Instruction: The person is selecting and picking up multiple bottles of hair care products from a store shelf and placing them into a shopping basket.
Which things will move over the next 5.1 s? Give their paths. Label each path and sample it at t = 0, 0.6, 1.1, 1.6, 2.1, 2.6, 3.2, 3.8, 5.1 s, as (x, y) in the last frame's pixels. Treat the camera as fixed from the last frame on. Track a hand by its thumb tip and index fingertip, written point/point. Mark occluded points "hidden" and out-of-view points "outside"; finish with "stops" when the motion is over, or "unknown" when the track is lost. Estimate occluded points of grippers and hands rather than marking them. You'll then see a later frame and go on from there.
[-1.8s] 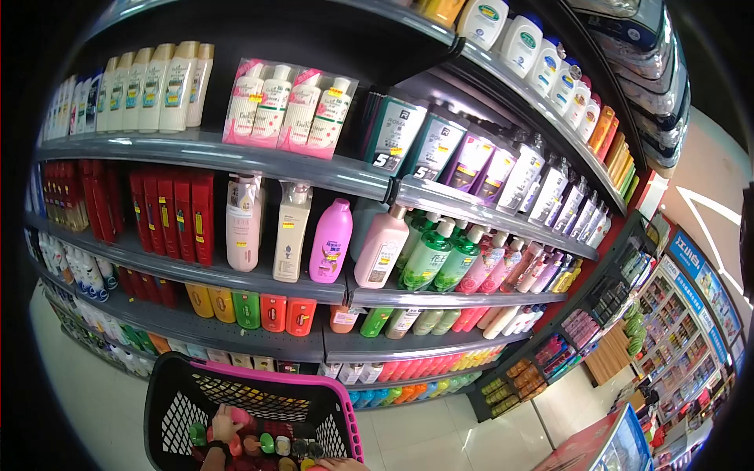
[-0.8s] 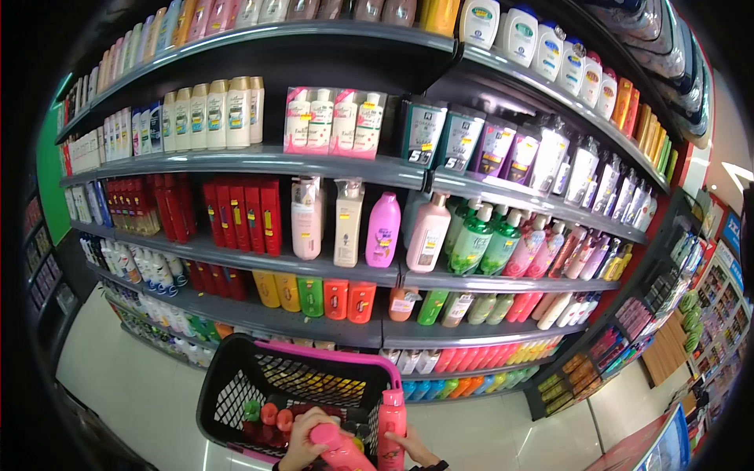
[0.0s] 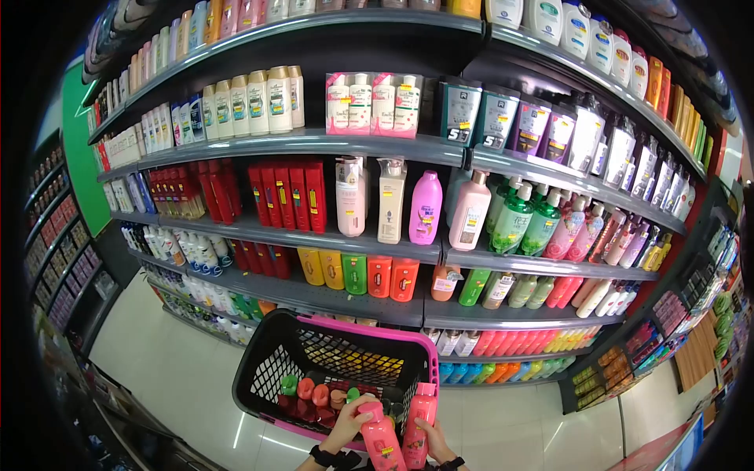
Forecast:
pink shampoo bottle: (381, 438) (497, 444) (561, 428) (566, 387) (567, 327) (580, 296) (593, 274) (590, 278) (570, 292)
pink shampoo bottle: (418, 426) (529, 427) (590, 419) (598, 382) (602, 322) (616, 287) (619, 264) (613, 270) (605, 279)
left hand: (374, 412)/(377, 401) (475, 404)/(481, 401) (547, 404)/(542, 403) (550, 375)/(543, 368) (551, 320)/(545, 317) (562, 305)/(554, 290) (583, 289)/(576, 276) (580, 289)/(571, 276) (557, 306)/(551, 296)
right hand: (416, 416)/(415, 413) (504, 418)/(491, 421) (549, 426)/(550, 414) (561, 394)/(560, 388) (571, 342)/(572, 344) (581, 317)/(588, 312) (584, 292)/(591, 279) (575, 295)/(587, 280) (571, 301)/(575, 291)

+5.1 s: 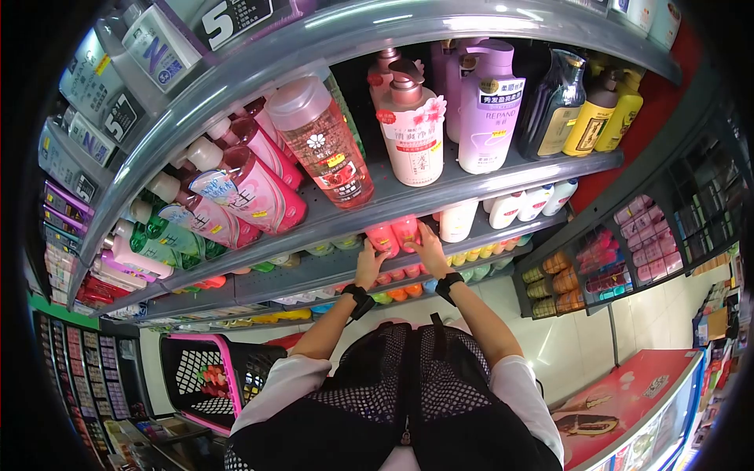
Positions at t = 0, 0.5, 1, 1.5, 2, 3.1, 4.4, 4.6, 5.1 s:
pink shampoo bottle: (382, 239) (383, 238) (412, 264) stops
pink shampoo bottle: (406, 233) (409, 234) (421, 256) stops
cream white bottle: (457, 220) (457, 220) (460, 226) (456, 222) (452, 224) (481, 251) stops
left hand: (388, 248)/(375, 235) (390, 248)/(379, 231) (406, 269)/(393, 257) (453, 264)/(447, 238) (450, 267)/(444, 238) (401, 432)/(401, 435) outside outside outside
right hand: (405, 241)/(415, 218) (411, 247)/(420, 223) (456, 246)/(477, 222) (453, 235)/(467, 214) (451, 237)/(463, 217) (428, 369)/(426, 365) (254, 446)/(251, 443) (252, 416)/(248, 410) (273, 410)/(271, 405)

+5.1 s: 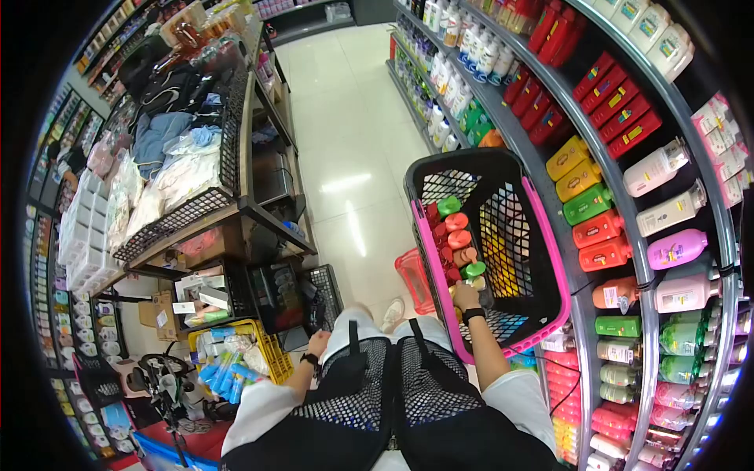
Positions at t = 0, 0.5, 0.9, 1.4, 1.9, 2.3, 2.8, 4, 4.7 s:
pale green pump bottle: hidden hidden (482, 287) (475, 297) (477, 308) (490, 299) (523, 232) (504, 374) (515, 436)
left hand: (327, 331)/(327, 331) (342, 266)/(338, 266) (336, 229)/(339, 230) (316, 263)/(314, 265) (322, 263)/(320, 263) (349, 226)/(351, 228) (482, 235)/(517, 207) (474, 366)/(499, 375) (502, 434)/(504, 435)
right hand: (454, 290)/(458, 283) (477, 284)/(487, 278) (478, 286)/(496, 288) (481, 288)/(488, 304) (480, 309)/(481, 309) (497, 300)/(502, 295) (523, 259)/(533, 248) (530, 393)/(535, 392) (534, 452)/(534, 449)

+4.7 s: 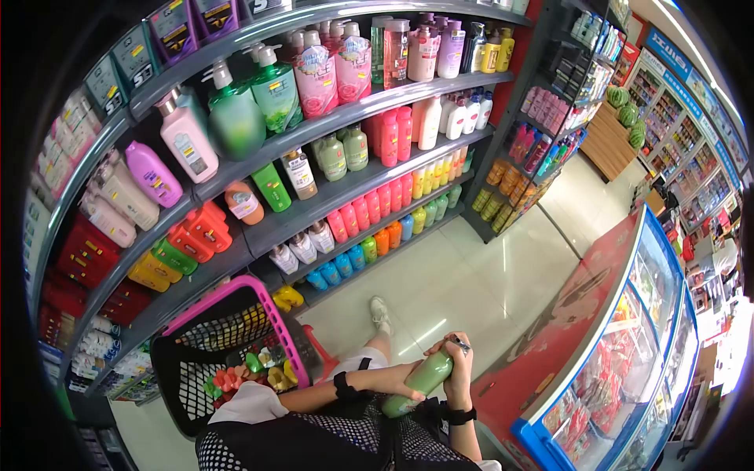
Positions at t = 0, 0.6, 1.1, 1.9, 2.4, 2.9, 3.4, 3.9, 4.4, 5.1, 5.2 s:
pale green pump bottle: (424, 378) (414, 219) (371, 178) (369, 160) (366, 167) (366, 167) (370, 166) (370, 171) (378, 189) stops
left hand: (423, 396)/(436, 368) (413, 253)/(413, 213) (361, 204)/(354, 177) (366, 181)/(351, 172) (361, 180)/(347, 178) (359, 181)/(346, 181) (366, 180)/(351, 178) (363, 186)/(350, 183) (372, 309)/(371, 312) (401, 404)/(395, 403) (410, 422)/(404, 420)
right hand: (449, 341)/(447, 336) (414, 215)/(417, 203) (375, 197)/(372, 172) (364, 173)/(368, 144) (371, 189)/(372, 159) (371, 190)/(370, 162) (391, 228)/(387, 216) (420, 252)/(419, 252) (422, 285)/(420, 284) (410, 351)/(409, 348) (417, 377)/(415, 374)

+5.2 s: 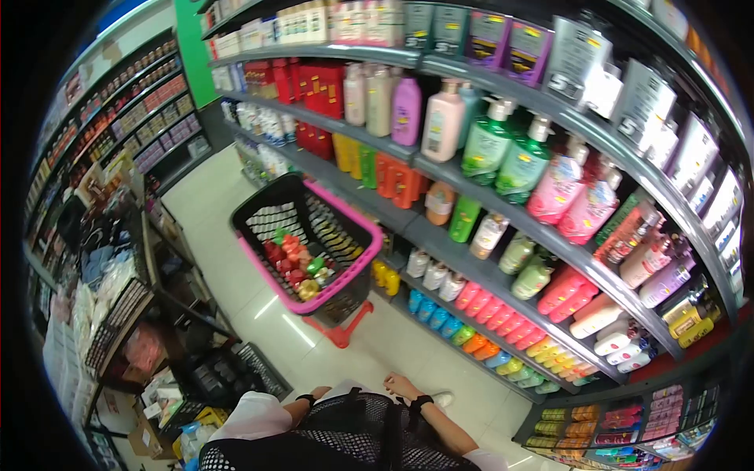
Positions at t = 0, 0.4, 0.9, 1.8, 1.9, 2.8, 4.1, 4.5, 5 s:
pale green pump bottle: hidden (336, 279) (336, 279) (336, 279) (336, 279) (359, 281) (323, 221) (321, 250) (352, 316)
left hand: (333, 388)/(333, 383) (301, 428)/(301, 428) unknown
right hand: (382, 380)/(384, 378) (336, 402)/(339, 399) (299, 315)/(301, 301) (300, 297)/(308, 284) (298, 297)/(305, 285) (346, 286)/(364, 278) (312, 213)/(326, 210) (308, 230)/(332, 235) (335, 301)/(362, 301)

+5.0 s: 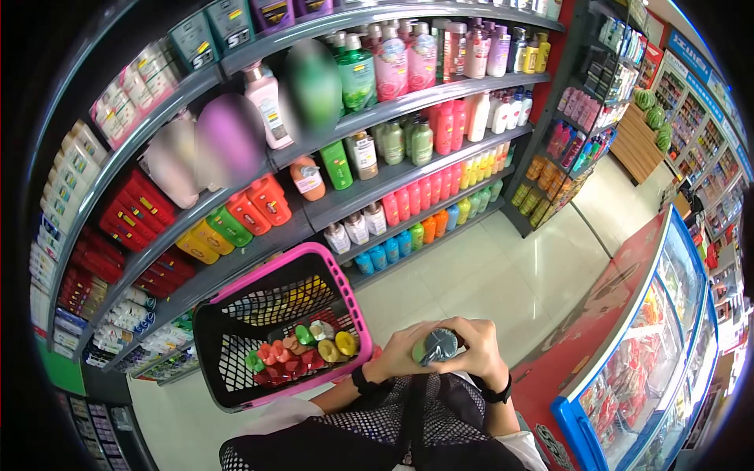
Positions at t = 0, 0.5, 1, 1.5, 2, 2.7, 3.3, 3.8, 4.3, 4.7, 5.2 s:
pale green pump bottle: (434, 347) (470, 335) (486, 290) (409, 191) (388, 165) (389, 168) stops
left hand: (439, 360)/(442, 322) (477, 335)/(481, 307) (488, 292)/(491, 270) (422, 193)/(409, 178) (398, 169)/(388, 160) (396, 167)/(380, 157) (399, 170)/(383, 159) (401, 168)/(386, 156) (394, 197)/(385, 184) (406, 245)/(403, 238) (379, 349)/(376, 340)
right hand: (429, 357)/(440, 327) (471, 343)/(485, 317) (488, 289)/(499, 267) (499, 218)/(503, 205) (483, 191)/(485, 183) (475, 192)/(475, 185) (467, 193)/(468, 187) (464, 197)/(463, 191) (472, 218)/(472, 210) (481, 264)/(477, 252) (478, 334)/(467, 323)

